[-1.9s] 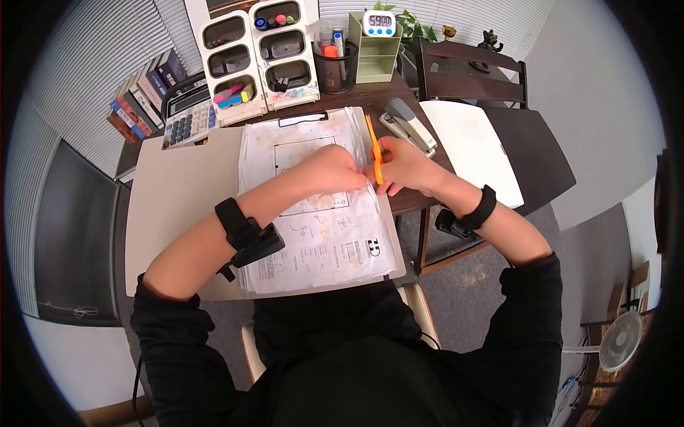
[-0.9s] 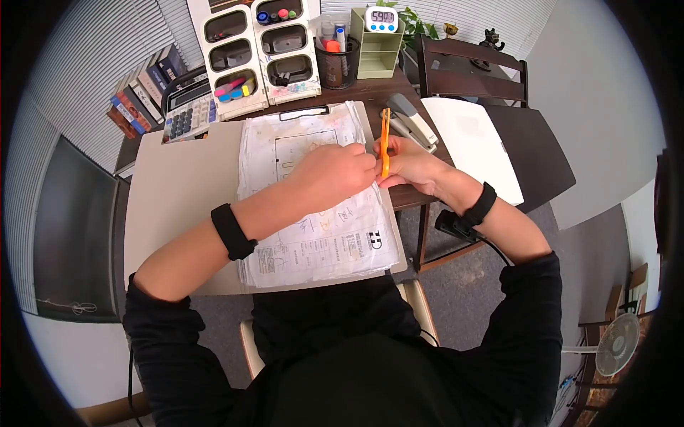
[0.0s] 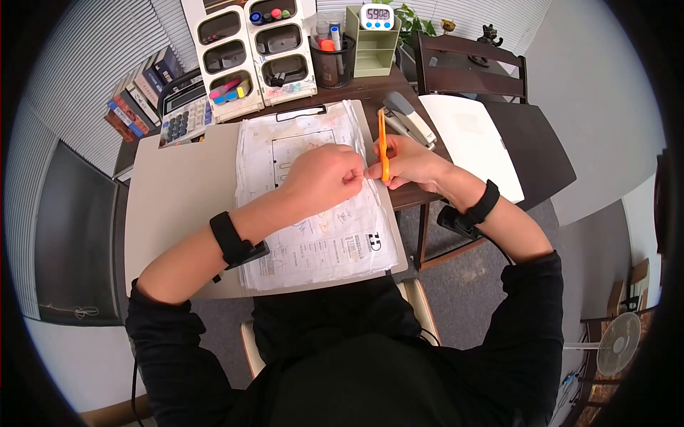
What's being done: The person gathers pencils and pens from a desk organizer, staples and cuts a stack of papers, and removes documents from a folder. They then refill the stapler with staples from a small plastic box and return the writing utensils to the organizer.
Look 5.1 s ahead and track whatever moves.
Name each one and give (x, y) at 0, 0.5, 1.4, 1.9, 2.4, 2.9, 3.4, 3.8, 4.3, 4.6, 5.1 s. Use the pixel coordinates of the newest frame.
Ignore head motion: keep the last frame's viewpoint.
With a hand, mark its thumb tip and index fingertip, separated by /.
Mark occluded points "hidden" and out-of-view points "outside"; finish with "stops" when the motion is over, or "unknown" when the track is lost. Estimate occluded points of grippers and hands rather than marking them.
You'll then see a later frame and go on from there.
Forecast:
left hand: (357, 181)/(351, 178) (355, 180)/(352, 178) (355, 175)/(349, 175) (355, 179)/(349, 178) (351, 179)/(348, 177) (350, 181)/(347, 179) (349, 167)/(347, 167) (349, 181)/(348, 181) (348, 178)/(349, 175) (349, 181)/(348, 178) (344, 183)/(343, 180)

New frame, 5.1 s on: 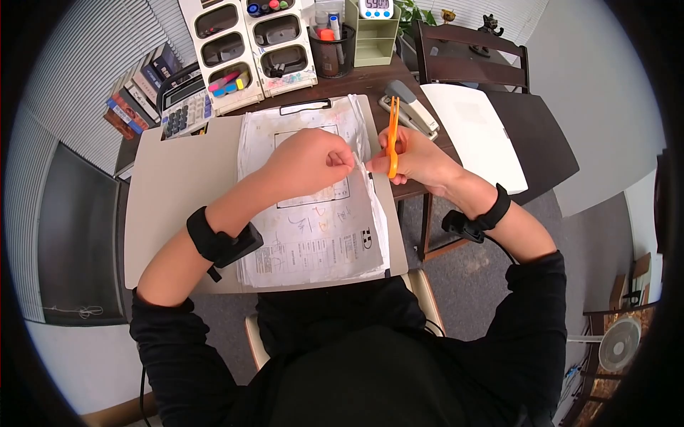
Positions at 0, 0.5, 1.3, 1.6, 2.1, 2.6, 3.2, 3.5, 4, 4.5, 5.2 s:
orange scissors: (392, 138) (396, 134) (362, 147) (364, 148) (358, 167) (369, 139) (367, 139) (351, 141) (368, 141) (355, 142) (391, 52)
left hand: (346, 172)/(345, 169) (360, 175)/(342, 174) (334, 173)/(332, 169) (340, 169)/(334, 168) (334, 169)/(330, 170) (337, 168)/(333, 168) (341, 175)/(336, 172) (337, 177)/(334, 172) (338, 172)/(334, 168) (343, 183)/(334, 170) (353, 202)/(362, 177)
right hand: (367, 167)/(386, 149) (373, 161)/(383, 150) (353, 174)/(361, 157) (354, 174)/(355, 159) (360, 172)/(351, 156) (351, 170)/(362, 156) (355, 169)/(364, 153) (364, 161)/(354, 144) (354, 168)/(363, 150) (362, 162)/(360, 144) (389, 73)/(392, 60)

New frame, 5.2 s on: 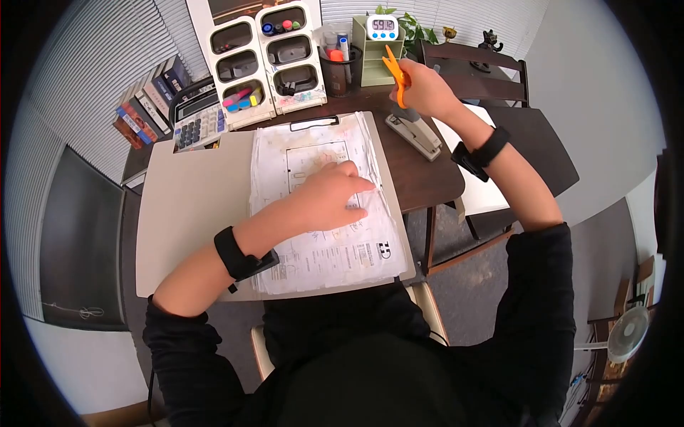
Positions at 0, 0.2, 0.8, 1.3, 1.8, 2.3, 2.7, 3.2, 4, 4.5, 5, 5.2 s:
orange scissors: (397, 73) (388, 55) (404, 121) (410, 167) stops
dark gray clipboard folder: (266, 211) (266, 211) (266, 211) (263, 209) (232, 212) (314, 203) (321, 200) (321, 214) (369, 92) (521, 109) (542, 137) (540, 144)
left hand: (362, 215)/(370, 192) (359, 219)/(370, 191) (223, 217)/(226, 189) (148, 223)/(137, 197) (114, 183)/(123, 126) (235, 259)/(244, 226) (260, 260)/(247, 258) (251, 252)/(249, 232) (310, 106)/(302, 84) (292, 205)/(292, 168) stops
right hand: (395, 92)/(397, 80) (384, 71)/(394, 59) (397, 143)/(397, 117) (417, 184)/(422, 162) (425, 188)/(428, 177) (407, 183)/(425, 187) (390, 233)/(405, 239) (416, 228)/(406, 221) (479, 136)/(440, 116) (572, 134)/(561, 136) (582, 154)/(573, 160) (575, 158)/(569, 164)

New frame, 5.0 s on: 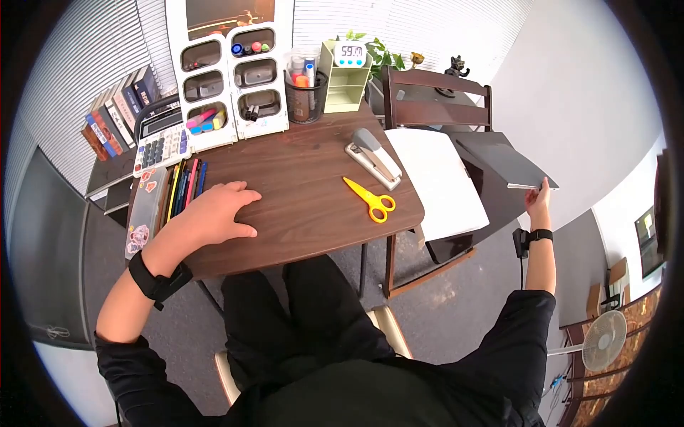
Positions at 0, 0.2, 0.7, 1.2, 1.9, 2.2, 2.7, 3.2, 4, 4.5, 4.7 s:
dark gray clipboard folder: (504, 161) (502, 165) (495, 172) (506, 212) stops
white file box: (441, 183) (441, 183) (441, 183) (441, 183) (440, 184) (448, 203) (467, 206) (448, 158) (262, 199) (263, 185) (283, 175)
left hand: (252, 236)/(256, 197) (251, 236)/(256, 196) (252, 236)/(257, 195) (252, 236)/(256, 195) (251, 237)/(254, 196) (250, 236)/(253, 197) (250, 236)/(252, 197) (273, 181)/(272, 139) (259, 241)/(239, 162) (328, 230)/(294, 117) (335, 240)/(302, 107)
right hand: (545, 175)/(535, 181) (537, 179)/(531, 185) (517, 203)/(516, 203) (494, 182)/(496, 182) (460, 199)/(472, 201) (471, 223)/(482, 226) (505, 223)/(498, 231) (509, 173)/(480, 162) (389, 157)/(331, 155) (326, 225)/(330, 166) (313, 267)/(332, 175)

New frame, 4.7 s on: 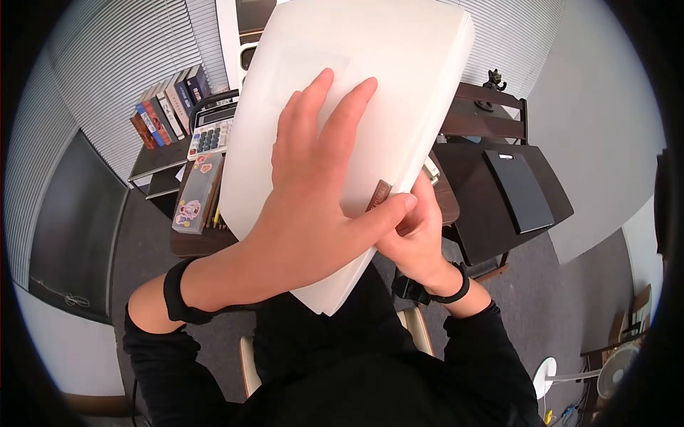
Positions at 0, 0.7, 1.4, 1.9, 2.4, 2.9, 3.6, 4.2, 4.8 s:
white file box: (344, 144) (362, 141) (362, 141) (358, 152) (361, 150) (336, 149) (541, 134) (526, 179) (503, 194)
printed paper stack with blue mark: hidden hidden (385, 144) (385, 144) (392, 145) (362, 145) (228, 136) (283, 176) (325, 195)
left hand: (383, 197)/(365, 89) (375, 211)/(396, 104) (138, 105)/(141, 68) (195, 157)/(215, 133) (320, 176)/(310, 138) (315, 175)/(314, 158) (157, 133)/(159, 119) (230, 169)/(233, 152) (290, 195)/(291, 187)
right hand: (362, 225)/(382, 152) (369, 244)/(398, 164) (503, 173)/(484, 150) (502, 169)/(466, 155) (503, 172)/(468, 154) (491, 170)/(453, 155) (577, 192)/(564, 176) (566, 205)/(553, 199) (550, 199)/(556, 194)

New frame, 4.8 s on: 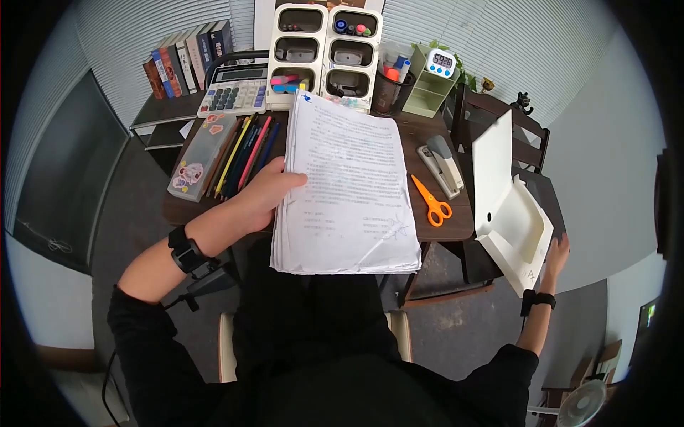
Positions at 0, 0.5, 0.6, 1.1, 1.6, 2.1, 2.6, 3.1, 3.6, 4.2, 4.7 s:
white file box: (511, 219) (524, 226) stops
printed paper stack with blue mark: (345, 187) (384, 144) (388, 127) (373, 111) (342, 199) (340, 190) stops
gray and white stapler: (441, 165) (441, 165) (441, 165) (441, 165) (441, 165) (438, 163) (395, 171) (426, 180) (457, 194) (441, 207) (463, 183)
left hand: (307, 179)/(308, 168) (329, 155)/(335, 130) (326, 144)/(331, 115) (321, 137)/(317, 113) (307, 178)/(312, 167) (316, 179)/(292, 134) (374, 176)/(372, 143) (370, 181)/(368, 172) (390, 204)/(393, 184) (355, 211)/(364, 191) (356, 168)/(353, 164)
right hand: (554, 237)/(561, 232) (452, 165)/(443, 143) (449, 150)/(444, 132) (414, 148)/(419, 127) (398, 184)/(401, 161) (436, 173)/(450, 155) (398, 185)/(400, 166) (456, 153)/(430, 145) (534, 193)/(510, 159) (524, 214)/(504, 181) (523, 181)/(509, 161)

